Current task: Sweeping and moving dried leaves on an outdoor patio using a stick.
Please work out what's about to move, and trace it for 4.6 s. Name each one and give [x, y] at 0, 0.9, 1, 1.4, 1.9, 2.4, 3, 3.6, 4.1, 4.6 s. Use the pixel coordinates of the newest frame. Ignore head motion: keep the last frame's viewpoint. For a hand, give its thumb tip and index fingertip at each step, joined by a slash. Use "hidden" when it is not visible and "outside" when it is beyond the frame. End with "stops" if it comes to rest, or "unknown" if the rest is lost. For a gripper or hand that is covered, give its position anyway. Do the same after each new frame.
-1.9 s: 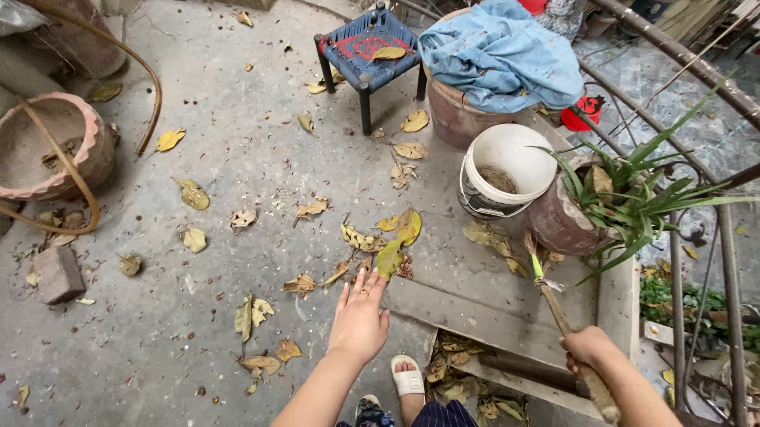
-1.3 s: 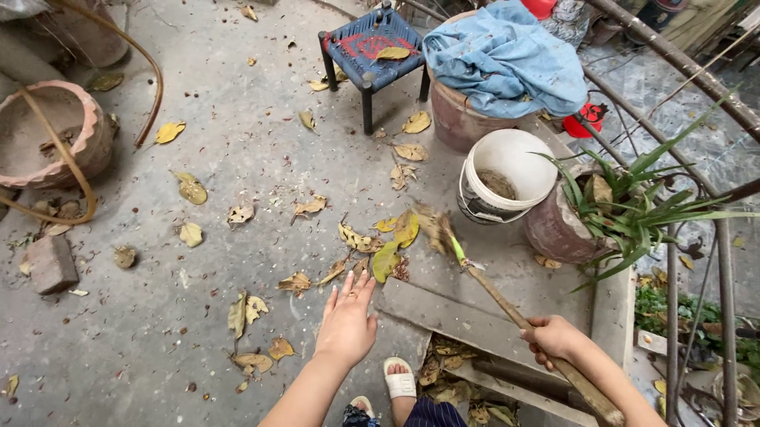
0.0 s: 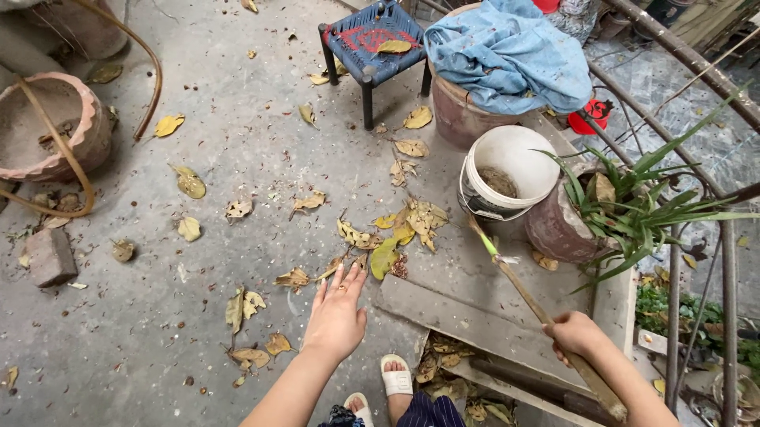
wooden stick broom with green band: [537, 311] [454, 300] [437, 301] [403, 290] [390, 279] [293, 305] [322, 268] [429, 242] [408, 232] [354, 223]
large green leaf: [382, 257] [382, 257] [359, 250] [318, 243] [245, 230] [204, 221] [281, 237] [281, 237] [281, 237] [237, 192]
pale olive dried leaf: [425, 221] [425, 221] [425, 221] [425, 221] [425, 221] [425, 221] [425, 221] [425, 221] [335, 168] [245, 161]
yellow-brown oval leaf: [403, 229] [403, 229] [403, 229] [403, 229] [403, 229] [403, 229] [403, 229] [403, 229] [298, 145] [260, 115]
left hand: [361, 312]/[360, 271] [325, 303]/[316, 268] [322, 302]/[313, 266] [298, 302]/[283, 267] [254, 290]/[244, 258] [216, 289]/[208, 257] [206, 274]/[199, 246] [241, 236]/[236, 205] [275, 217]/[269, 192] [295, 202]/[285, 177]
right hand: [545, 328]/[549, 327] [459, 312]/[467, 327] [441, 312]/[452, 323] [404, 300]/[413, 308] [398, 297]/[401, 301] [302, 325]/[311, 331] [331, 290]/[339, 289] [433, 257]/[444, 260] [412, 245]/[416, 249] [371, 238]/[371, 245]

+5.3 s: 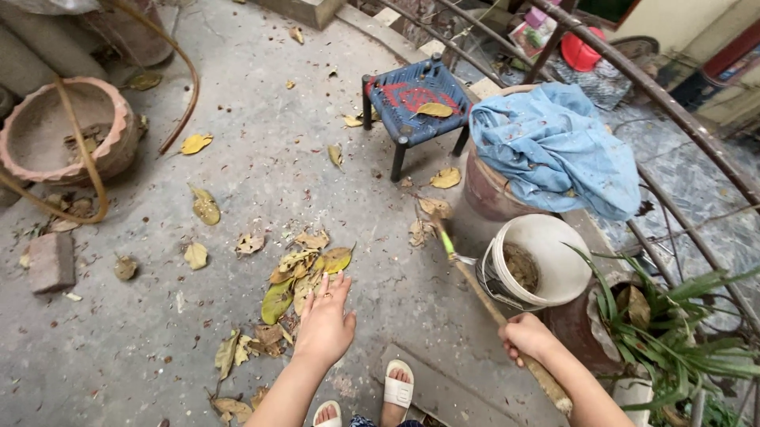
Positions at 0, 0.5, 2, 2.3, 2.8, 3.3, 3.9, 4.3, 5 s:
wooden stick broom with green band: [494, 312] [508, 299] [470, 244] [415, 252] [433, 225] [474, 202] [499, 181] [474, 183] [456, 161]
tan oval dried leaf: [433, 206] [433, 206] [414, 183] [335, 194] [322, 208] stops
golden dried leaf: [445, 178] [445, 178] [445, 178] [445, 178] [445, 178] [445, 178] [446, 160] [433, 165] [375, 149]
left hand: [350, 316]/[344, 279] [364, 312]/[356, 276] [313, 263]/[306, 231] [305, 255]/[297, 223] [306, 232]/[298, 202] [354, 199]/[341, 172] [388, 184]/[376, 160] [386, 187]/[372, 164] [384, 176]/[364, 154]
right hand: [502, 334]/[505, 337] [526, 322]/[537, 340] [485, 274]/[494, 282] [438, 279]/[444, 287] [457, 256]/[462, 250] [517, 238]/[516, 240] [521, 208]/[524, 213] [502, 205]/[508, 209] [485, 182]/[488, 187]

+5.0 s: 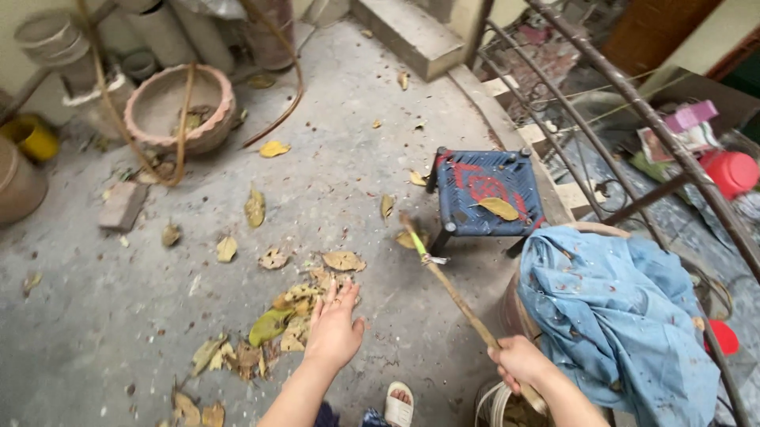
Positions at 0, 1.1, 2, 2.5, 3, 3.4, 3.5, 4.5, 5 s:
wooden stick broom with green band: [468, 312] [447, 257] [357, 238] [412, 189] [426, 145] [408, 147] [405, 151] [399, 128] [388, 139]
golden dried leaf: [410, 240] [410, 240] [271, 246] hidden hidden hidden hidden hidden hidden
narrow olive leaf: [386, 206] [386, 206] [386, 206] [386, 206] [386, 206] [386, 206] [386, 206] [286, 222] [283, 231]
left hand: [361, 322]/[354, 286] [334, 271]/[322, 244] [294, 218]/[283, 194] [301, 195]/[289, 172] [319, 163]/[304, 145] [323, 151]/[308, 136] [324, 150]/[309, 135] [325, 142]/[305, 128] [304, 147]/[283, 136]
right hand: [488, 354]/[491, 361] [462, 288]/[464, 296] [398, 259]/[394, 261] [436, 207]/[436, 214] [435, 164]/[441, 169] [416, 163]/[418, 165] [414, 168]/[418, 173] [426, 144]/[424, 143] [410, 151]/[413, 155]

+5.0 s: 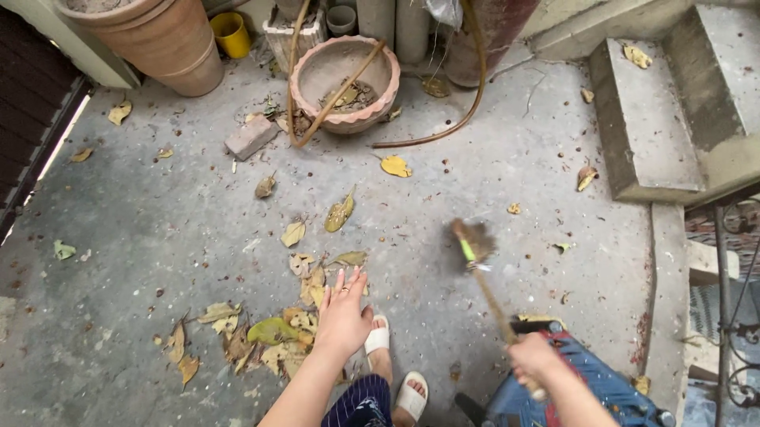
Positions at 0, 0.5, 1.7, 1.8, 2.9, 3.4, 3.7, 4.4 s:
wooden stick broom with green band: [495, 308] [404, 276] [590, 247] [602, 246] [582, 194] [648, 172] [644, 167] [649, 127]
left hand: [369, 311]/[361, 275] [357, 244]/[350, 214] [463, 192]/[462, 167] [474, 190]/[472, 165] [556, 162]/[553, 138] [554, 123]/[553, 104] [554, 105]/[553, 86] [564, 83]/[561, 65]
right hand: [507, 348]/[507, 352] [435, 315]/[437, 320] [595, 277]/[594, 284] [606, 277]/[604, 282] [620, 231]/[609, 226] [659, 206]/[662, 210] [678, 195]/[678, 208] [716, 154]/[706, 154]

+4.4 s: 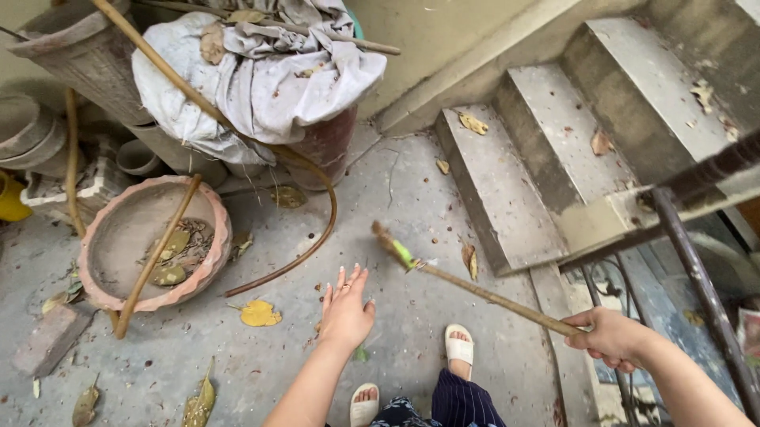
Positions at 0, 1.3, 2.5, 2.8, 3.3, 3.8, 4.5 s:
wooden stick broom with green band: [493, 298] [501, 156] [449, 159] [461, 175] [511, 161] [519, 218] [531, 317]
curled brown and yellow leaf: [469, 260] [469, 260] [469, 260] [469, 260] [469, 260] [469, 260] [464, 289]
small pale yellow leaf: [442, 166] hidden [400, 219] [400, 245] [394, 251] stops
left hand: [370, 305]/[363, 271] [415, 179]/[400, 153] [399, 191]/[381, 169] [402, 200]/[381, 178] [424, 211]/[405, 190] [429, 259]/[414, 233] [401, 345]/[388, 311]
right hand: [568, 347]/[559, 329] [534, 166]/[538, 170] [497, 150]/[490, 152] [526, 150]/[509, 151] [554, 169]/[554, 168] [566, 232]/[560, 232] [582, 344]/[584, 340]

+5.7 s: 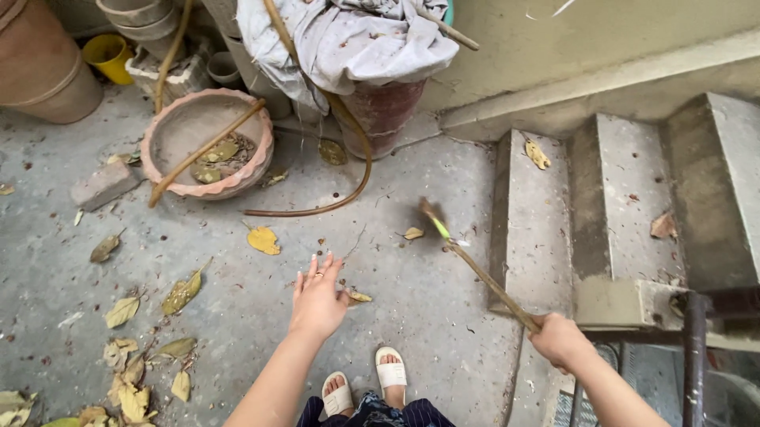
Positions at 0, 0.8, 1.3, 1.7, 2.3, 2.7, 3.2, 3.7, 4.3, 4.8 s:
wooden stick broom with green band: [489, 281] [373, 285] [423, 245] [401, 242] [212, 268] [206, 264] [320, 259] [249, 288] [116, 301] [69, 309]
bright yellow leaf: [262, 240] [279, 234] [261, 236] [261, 236] [141, 241] [23, 263] [23, 263] [23, 263] [23, 263] outside
curled brown and yellow leaf: [356, 297] [356, 297] [356, 297] [356, 297] [356, 297] [356, 297] [356, 297] [205, 288] [22, 289] hidden
left hand: [345, 293]/[337, 260] [321, 305]/[303, 271] [290, 303]/[267, 273] [250, 289]/[229, 258] [116, 316]/[98, 287] [92, 322]/[78, 291] [99, 304]/[88, 273] [102, 305]/[88, 274] [98, 307]/[83, 280] [146, 315]/[151, 310]
right hand: [531, 335]/[527, 324] [437, 319]/[430, 307] [467, 286]/[472, 279] [440, 273]/[439, 273] [254, 291]/[265, 294] [251, 296]/[258, 290] [351, 298]/[359, 297] [261, 298]/[261, 306] [134, 320]/[151, 322] [42, 335]/[76, 340]

